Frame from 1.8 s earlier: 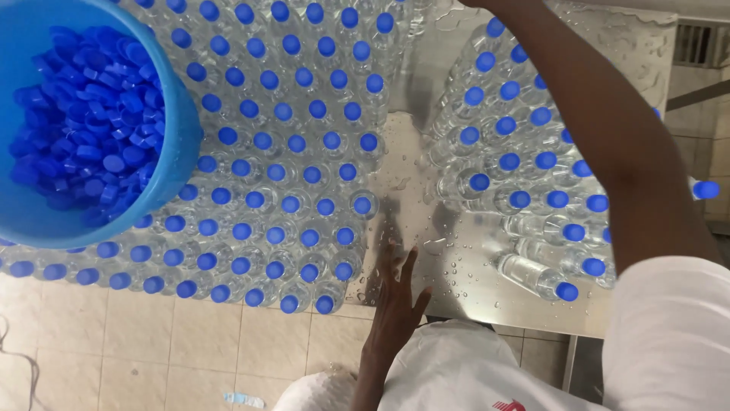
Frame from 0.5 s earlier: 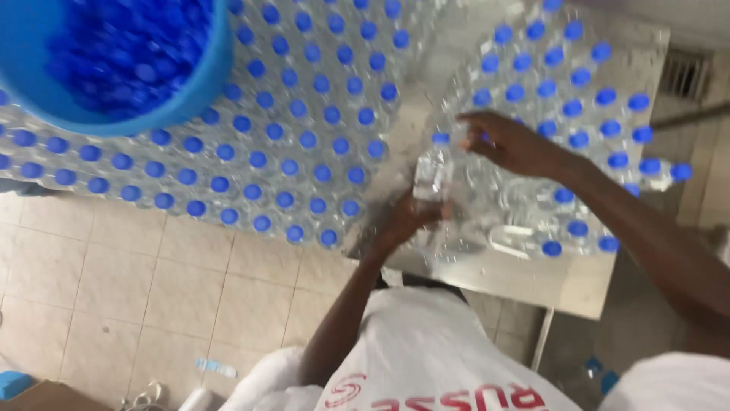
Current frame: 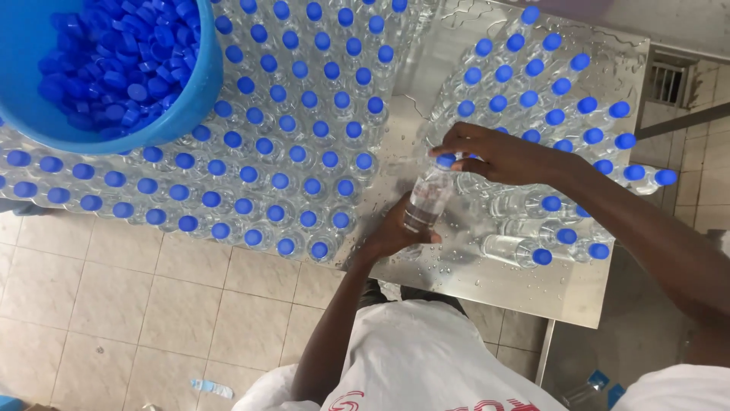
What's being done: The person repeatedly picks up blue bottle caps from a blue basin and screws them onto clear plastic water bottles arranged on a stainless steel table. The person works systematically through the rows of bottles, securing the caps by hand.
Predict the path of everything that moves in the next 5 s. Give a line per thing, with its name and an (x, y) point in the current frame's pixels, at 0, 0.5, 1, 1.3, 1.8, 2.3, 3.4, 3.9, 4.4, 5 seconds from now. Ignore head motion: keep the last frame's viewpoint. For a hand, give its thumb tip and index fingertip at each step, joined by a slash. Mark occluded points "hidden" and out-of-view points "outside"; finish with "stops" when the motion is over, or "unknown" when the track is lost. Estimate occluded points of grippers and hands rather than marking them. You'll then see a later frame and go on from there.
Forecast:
clear water bottle with blue cap: (430, 196) (458, 213) (442, 221) (474, 217) (458, 284) (482, 111) (430, 11) stops
clear water bottle with blue cap: (467, 66) (467, 66) (467, 66) (467, 66) (467, 66) (467, 66) (467, 66) (435, 77) (444, 187) (479, 237)
left hand: (445, 236)/(435, 192) (436, 261)/(445, 212) (430, 266)/(426, 204) (423, 280)/(441, 221) (445, 315)/(465, 290) (445, 138)/(452, 89) (413, 233)/(396, 191) (426, 239)/(412, 197) (456, 223)/(438, 155) (453, 276)/(467, 207)
right hand: (453, 165)/(438, 154) (490, 181)/(484, 166) unknown

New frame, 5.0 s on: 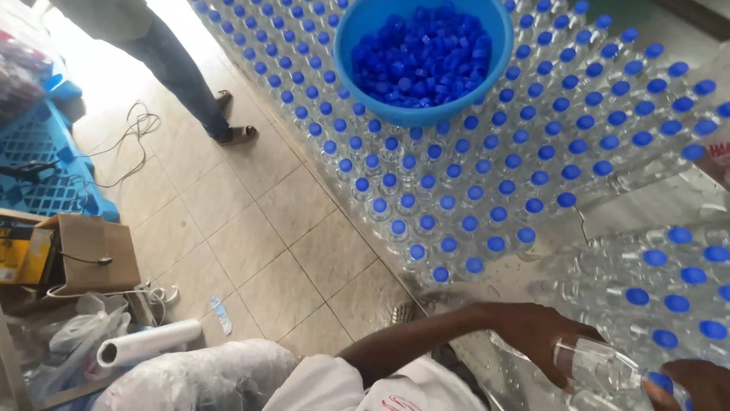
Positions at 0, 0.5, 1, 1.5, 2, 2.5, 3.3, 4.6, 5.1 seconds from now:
clear water bottle with blue cap: (605, 374) (615, 374) (646, 371) (655, 208) (656, 177) (656, 177) (656, 177) (656, 177) hidden
clear water bottle with blue cap: (641, 241) (641, 241) (641, 241) (641, 241) (641, 241) (606, 240) (611, 362) (704, 269) (655, 189)
left hand: (566, 387)/(606, 340) (584, 376)/(614, 344) (612, 346)/(659, 325) (593, 311)/(587, 260) (522, 320)/(524, 278) (547, 332)/(552, 290) (575, 382)/(602, 342) (616, 322)/(625, 249) (568, 369)/(566, 300)
right hand: (646, 384)/(663, 367) (672, 374)/(677, 369) unknown

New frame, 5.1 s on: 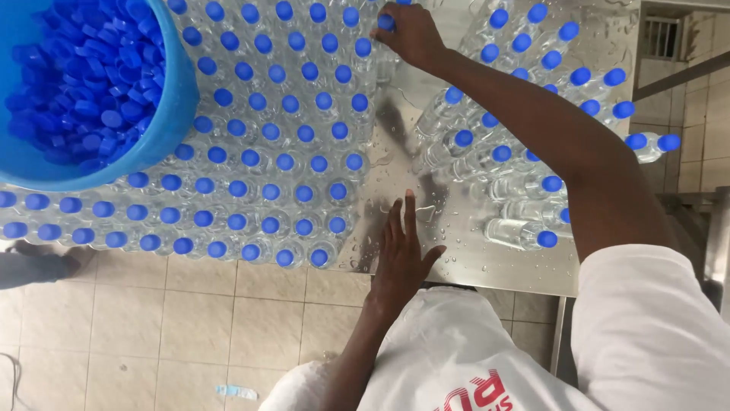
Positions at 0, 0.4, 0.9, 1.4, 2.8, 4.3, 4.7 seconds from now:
clear water bottle with blue cap: (435, 118) (430, 125) (406, 182) (446, 222) (421, 104) (389, 79) (389, 79)
clear water bottle with blue cap: (441, 152) (441, 152) (441, 152) (441, 152) (441, 152) (416, 186) (415, 193)
left hand: (448, 244)/(409, 193) (456, 249)/(428, 196) (433, 212)/(385, 161) (449, 251)/(444, 197) (452, 162)/(390, 118) (439, 217)/(415, 190) (438, 225)/(418, 198)
right hand: (371, 31)/(388, 28) (434, 102)/(448, 88) (417, 174)/(408, 151) (472, 189)/(511, 219) (409, 91)/(420, 81) (430, 154)/(423, 134) (435, 158)/(419, 149)

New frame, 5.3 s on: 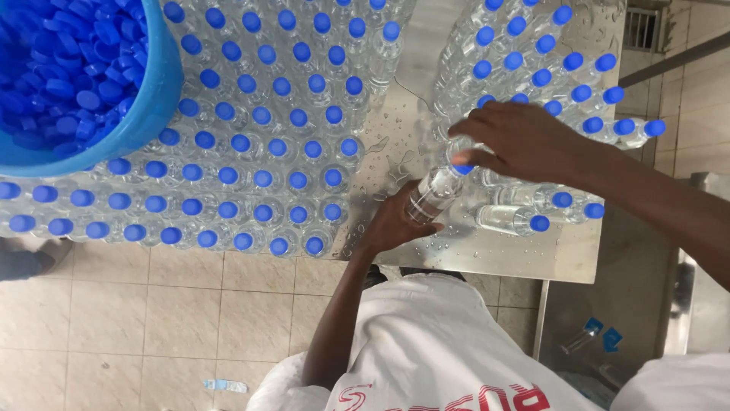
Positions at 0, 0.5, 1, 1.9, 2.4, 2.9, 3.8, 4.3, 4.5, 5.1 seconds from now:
clear water bottle with blue cap: (437, 192) (447, 215) (417, 136) (374, 78) stops
clear water bottle with blue cap: hidden (474, 151) (471, 153) (465, 156) (410, 173) (418, 176) (433, 241) (413, 162) (390, 120) (387, 110)
left hand: (440, 231)/(432, 183) (436, 256)/(441, 217) (444, 186)/(396, 132) (461, 216)/(433, 166) (431, 205)/(412, 186) (433, 208)/(416, 187) (421, 268)/(437, 242) (430, 191)/(394, 148) (427, 200)/(393, 161) (443, 206)/(420, 168)
right hand: (461, 163)/(466, 142) (474, 177)/(498, 191) (416, 117)/(421, 101) (478, 166)/(483, 146) (454, 138)/(448, 116) (444, 140)/(426, 131) (473, 206)/(489, 211) (418, 139)/(428, 131) (384, 107)/(397, 94) (468, 124)/(485, 108)

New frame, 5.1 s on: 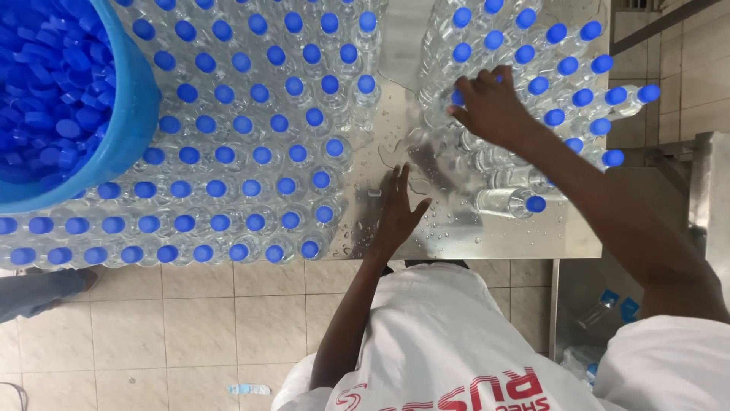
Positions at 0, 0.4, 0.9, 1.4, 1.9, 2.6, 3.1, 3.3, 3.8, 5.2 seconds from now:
clear water bottle with blue cap: (439, 115) (415, 180) (399, 178) (417, 205) (425, 211) (426, 211) (346, 141) stops
clear water bottle with blue cap: (440, 74) (440, 74) (440, 74) (440, 74) (440, 74) (440, 74) (440, 74) (440, 74) (426, 136) (418, 240)
left hand: (432, 198)/(405, 163) (436, 208)/(402, 157) (419, 206)/(399, 181) (429, 240)/(423, 194) (429, 250)/(433, 210) (415, 224)/(421, 189) (421, 200)/(382, 175) (421, 208)/(389, 178) (433, 200)/(393, 156) (409, 267)/(430, 246)
right hand: (446, 112)/(462, 94) (430, 164)/(426, 138) (420, 139)/(404, 132) (438, 170)/(433, 155) (446, 178)/(451, 167) (454, 173)/(481, 193) (343, 130)/(349, 116) (409, 80)/(396, 64) (431, 131)/(441, 114) (446, 218)/(453, 189)

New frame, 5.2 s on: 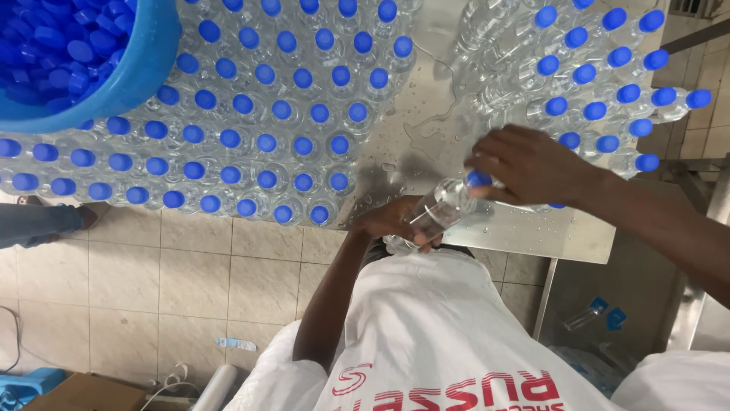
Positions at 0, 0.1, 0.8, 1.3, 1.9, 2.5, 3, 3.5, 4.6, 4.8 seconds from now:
clear water bottle with blue cap: (438, 212) (431, 232) (412, 147) (386, 131) stops
clear water bottle with blue cap: (514, 87) (514, 87) (514, 87) (491, 114) (462, 146) (436, 174) (428, 233) (436, 194) (370, 159) (370, 159)
left hand: (421, 241)/(445, 224) (412, 251)/(443, 242) (422, 165)/(393, 136) (395, 149)/(398, 136) (474, 186)/(440, 126) (439, 208)/(429, 171) (415, 260)/(435, 255) (419, 208)/(429, 174) (440, 180)/(441, 167) (467, 177)/(437, 131)
right hand: (469, 195)/(479, 166) (474, 221)/(481, 187) (418, 129)/(426, 119) (468, 89)/(480, 69) (477, 137)/(479, 119) (463, 147)/(464, 139) (474, 235)/(478, 194) (466, 164)/(481, 198) unknown

